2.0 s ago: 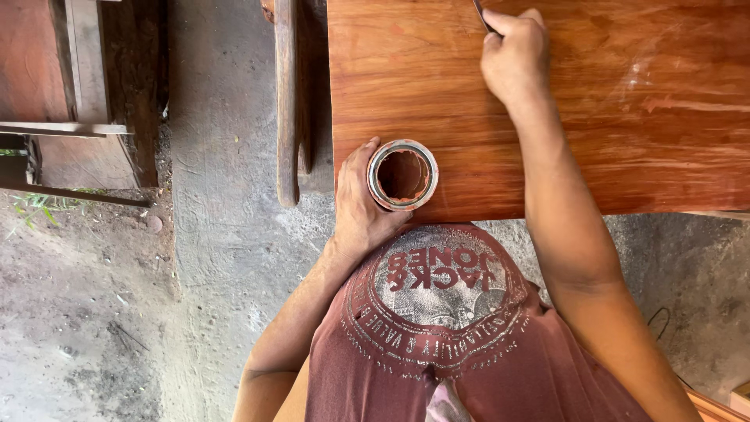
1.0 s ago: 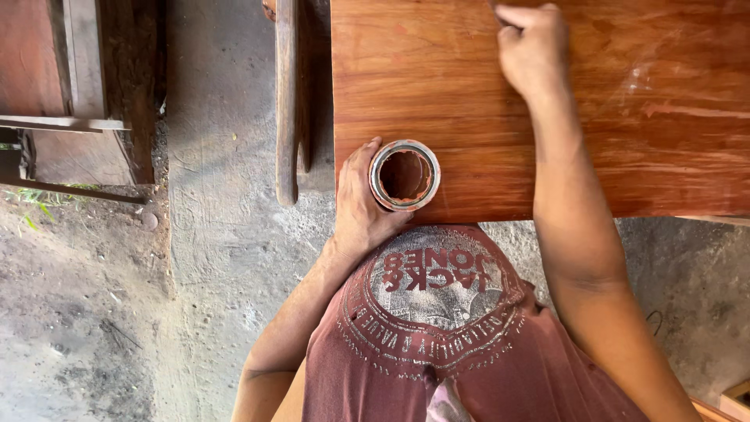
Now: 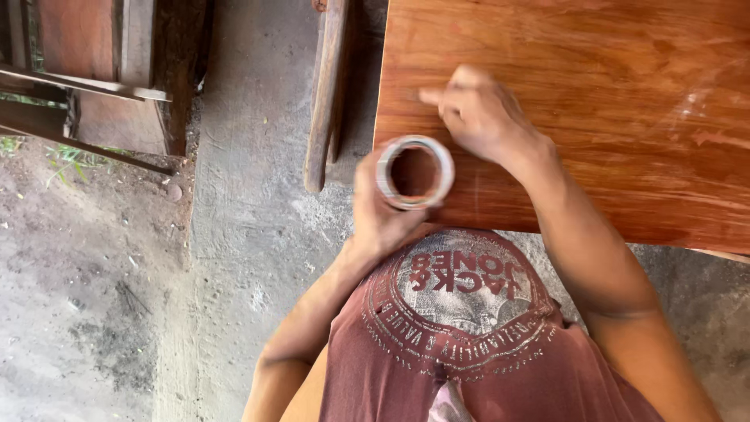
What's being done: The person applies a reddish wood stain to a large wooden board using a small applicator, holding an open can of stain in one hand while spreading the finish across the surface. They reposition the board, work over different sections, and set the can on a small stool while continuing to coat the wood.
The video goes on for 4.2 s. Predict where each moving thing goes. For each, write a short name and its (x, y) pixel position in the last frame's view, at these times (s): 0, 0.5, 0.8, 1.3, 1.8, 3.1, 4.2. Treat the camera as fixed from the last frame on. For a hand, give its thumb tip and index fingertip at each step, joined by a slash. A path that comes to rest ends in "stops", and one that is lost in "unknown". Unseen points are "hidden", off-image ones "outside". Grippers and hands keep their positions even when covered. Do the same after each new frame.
open yellow can of reddish stain: (414, 173) (226, 178) (292, 190) (438, 233) (428, 186) (445, 186) (440, 179)
small metal blade applicator: (417, 95) (597, 143) (561, 200) (567, 230) (559, 242) (535, 240) (595, 250)
left hand: (435, 200)/(385, 143) (267, 182)/(187, 171) (336, 202)/(255, 182) (470, 249)/(421, 219) (453, 212)/(414, 169) (457, 217)/(437, 158) (456, 214)/(433, 151)
right hand: (445, 104)/(422, 97) (602, 164)/(601, 141) (570, 220)/(568, 205) (577, 249)/(574, 233) (564, 263)/(567, 247) (519, 264)/(527, 247) (588, 267)/(600, 251)

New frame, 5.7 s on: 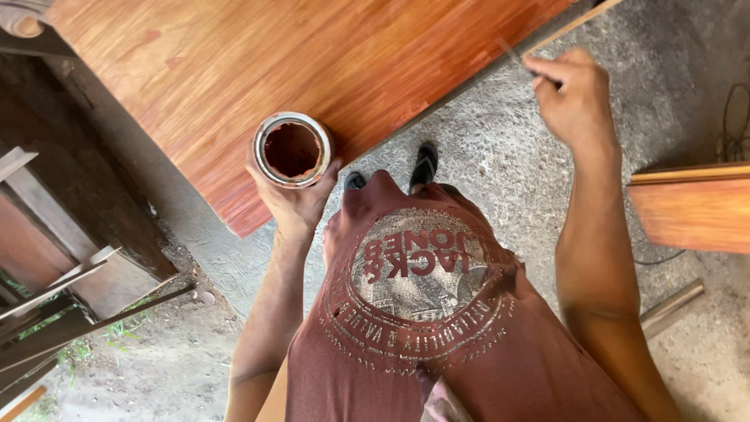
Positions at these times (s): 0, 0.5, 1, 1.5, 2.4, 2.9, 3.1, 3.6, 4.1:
open yellow can of reddish stain: (293, 150) (435, 111) (583, 5) (517, 25) (320, 96) (328, 99) (330, 100) (326, 100) (305, 86)
small metal blade applicator: (521, 62) (496, 43) outside outside outside (258, 2) outside outside (274, 38)
left hand: (338, 161)/(263, 133) (451, 154)/(407, 85) (592, 49)/outside (532, 67)/(478, 10) (350, 102)/(276, 108) (360, 102)/(282, 111) (362, 105)/(282, 111) (356, 101)/(280, 109) (342, 97)/(265, 89)
right hand: (543, 78)/(530, 60) (502, 75)/(489, 58) (605, 49)/outside (537, 70)/outside outside outside outside outside (280, 62)/(281, 41)

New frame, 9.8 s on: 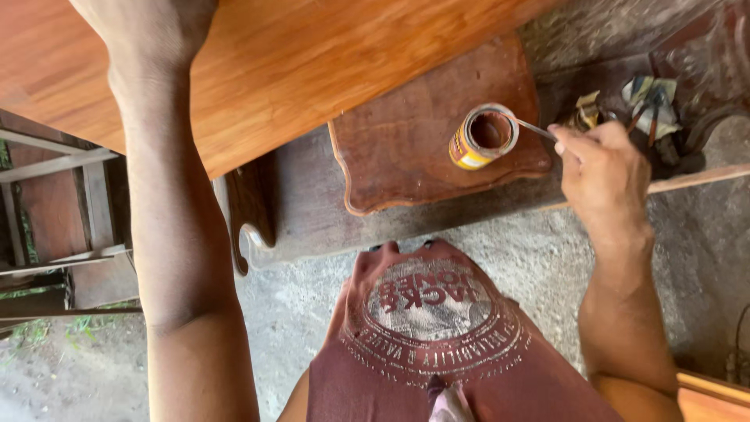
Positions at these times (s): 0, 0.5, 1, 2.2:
small metal blade applicator: (538, 131) (487, 123) (543, 102) outside
large reddish wooden board: hidden hidden (278, 32) outside
right hand: (568, 148)/(559, 133) (503, 130)/(509, 125) (495, 135)/(502, 129) outside

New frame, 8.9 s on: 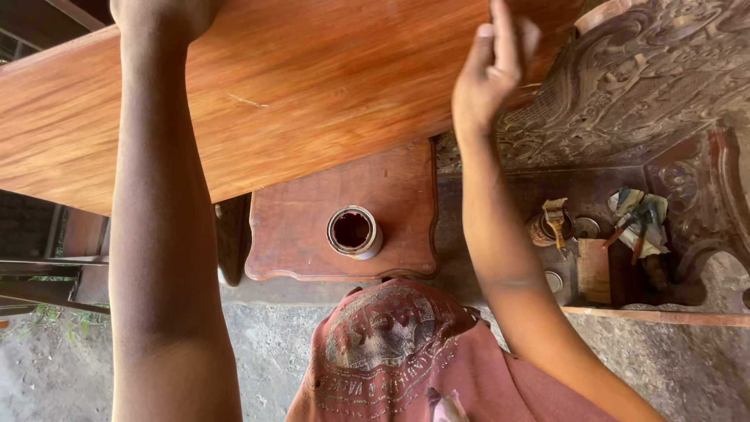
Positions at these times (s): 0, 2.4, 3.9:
small metal blade applicator: hidden (452, 12) (510, 93)
right hand: (480, 31)/(489, 3) (475, 34)/(475, 16) (503, 103)/(511, 86)

